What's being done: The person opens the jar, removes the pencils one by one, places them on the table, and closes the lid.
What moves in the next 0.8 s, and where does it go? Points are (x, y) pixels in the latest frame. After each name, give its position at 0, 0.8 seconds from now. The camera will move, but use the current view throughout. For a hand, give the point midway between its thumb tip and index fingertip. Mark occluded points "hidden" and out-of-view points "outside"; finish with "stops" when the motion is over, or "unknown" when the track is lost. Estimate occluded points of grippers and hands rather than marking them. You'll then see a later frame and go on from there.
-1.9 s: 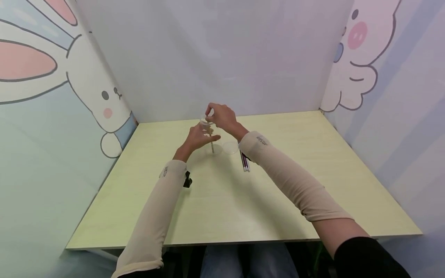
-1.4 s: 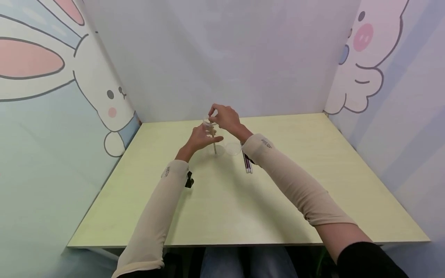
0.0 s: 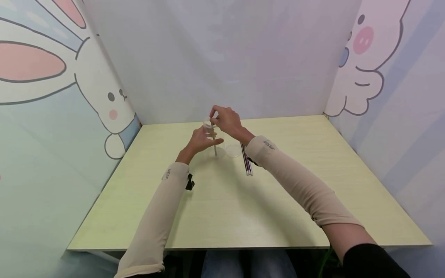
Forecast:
yellow pencil: (214, 137) (217, 126)
right hand: (210, 118) (214, 101)

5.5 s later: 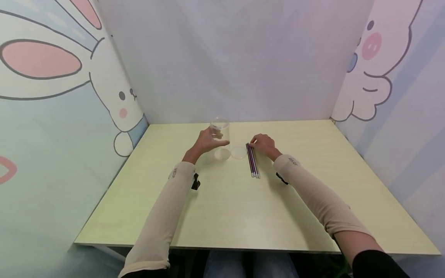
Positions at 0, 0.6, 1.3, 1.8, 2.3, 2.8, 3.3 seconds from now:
translucent round jar lid: (238, 152) (238, 152) (238, 152) (238, 152) (237, 152) (238, 143) (238, 121)
right hand: (251, 144) (250, 144) (247, 139) (233, 146) (231, 153) (232, 145) (231, 122)

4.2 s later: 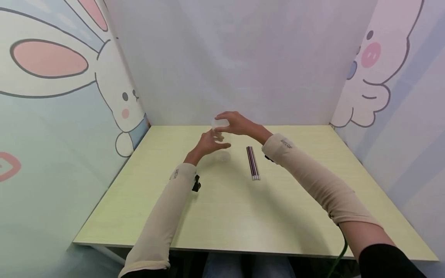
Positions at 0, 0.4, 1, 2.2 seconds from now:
right hand: (215, 125) (216, 125) (218, 121) (226, 123)

